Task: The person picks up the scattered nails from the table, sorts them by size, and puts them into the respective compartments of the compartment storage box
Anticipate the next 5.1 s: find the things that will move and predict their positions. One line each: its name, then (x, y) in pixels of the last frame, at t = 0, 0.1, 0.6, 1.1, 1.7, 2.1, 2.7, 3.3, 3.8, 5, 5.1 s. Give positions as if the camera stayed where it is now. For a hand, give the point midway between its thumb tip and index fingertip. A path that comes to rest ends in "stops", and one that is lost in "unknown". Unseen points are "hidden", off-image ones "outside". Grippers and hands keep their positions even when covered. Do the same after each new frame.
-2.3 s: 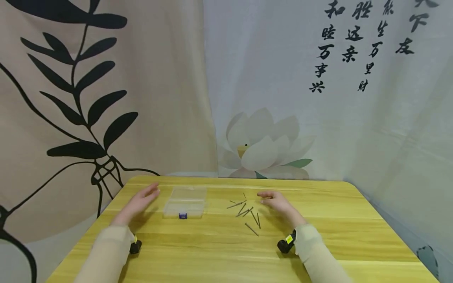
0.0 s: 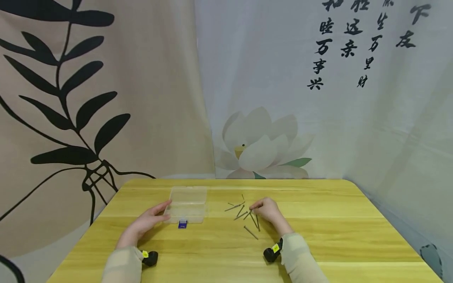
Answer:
long metal nail: (248, 215) (246, 214) (246, 216) (248, 208) (248, 196) (249, 194) (246, 192) (236, 187) (222, 188) (199, 201) (198, 203)
right hand: (247, 210) (248, 210) (248, 211) (250, 206) (249, 194) (251, 193) (248, 190) (239, 185) (224, 186) (201, 198) (200, 200)

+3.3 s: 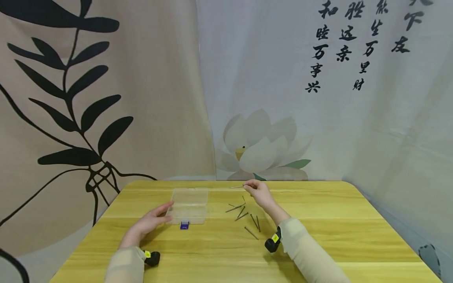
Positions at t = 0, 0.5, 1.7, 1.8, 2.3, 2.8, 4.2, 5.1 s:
long metal nail: (237, 187) (223, 188) (201, 201) (199, 203) (197, 208) hidden hidden hidden
long metal nail: (258, 223) (258, 223) hidden hidden hidden hidden (260, 220) (262, 215)
right hand: (239, 185) (225, 186) (203, 199) (202, 200) (198, 205) (208, 199) (256, 222) (264, 217)

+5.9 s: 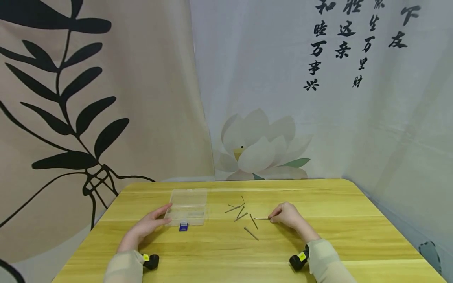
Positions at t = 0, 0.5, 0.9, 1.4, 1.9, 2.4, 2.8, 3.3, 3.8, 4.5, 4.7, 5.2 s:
long metal nail: (262, 219) (263, 220) (264, 216) (265, 206) (266, 203) (263, 202) (250, 199) (226, 200) (207, 200) (195, 208) stops
right hand: (266, 219) (267, 218) (267, 215) (268, 205) (269, 202) (266, 201) (251, 198) (228, 198) (209, 198) (197, 205) (196, 206) (201, 203)

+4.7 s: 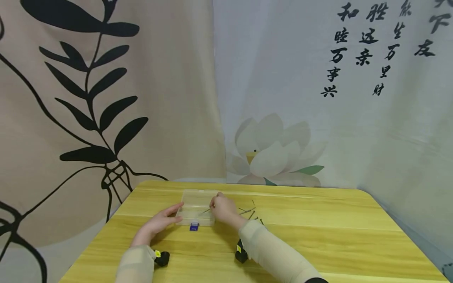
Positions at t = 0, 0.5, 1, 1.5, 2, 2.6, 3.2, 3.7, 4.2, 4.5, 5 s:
long metal nail: (265, 227) (265, 227) (265, 227) (265, 227) (264, 226) (263, 228) (260, 223) (260, 223) (263, 213) (264, 207) (263, 204)
right hand: (207, 207) (213, 204) (242, 204) (259, 213) (258, 219) (259, 220) (262, 222) (263, 220) (264, 212) (265, 207) (264, 204)

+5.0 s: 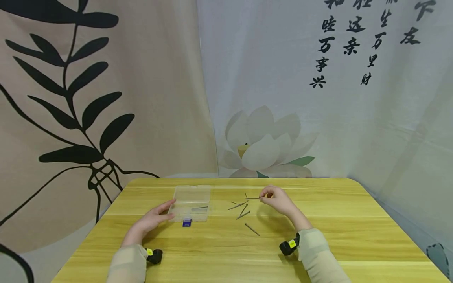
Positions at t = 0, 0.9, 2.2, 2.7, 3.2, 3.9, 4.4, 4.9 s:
long metal nail: (254, 198) (233, 199) (200, 202) (197, 208) (199, 208) hidden hidden hidden
right hand: (255, 198) (235, 199) (202, 201) (200, 206) (202, 203) (238, 204) (246, 209) (244, 211)

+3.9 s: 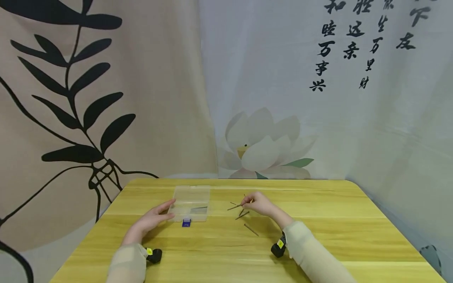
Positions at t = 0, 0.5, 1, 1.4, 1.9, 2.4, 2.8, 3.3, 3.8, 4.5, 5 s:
long metal nail: (242, 215) (242, 215) (242, 215) (241, 218) (242, 218) (243, 216) (244, 213) (251, 201) (252, 196) (242, 197) (220, 193)
right hand: (238, 205) (245, 210) (244, 212) (243, 214) (244, 216) (245, 216) (247, 213) (253, 201) (254, 196) (242, 197) (221, 193)

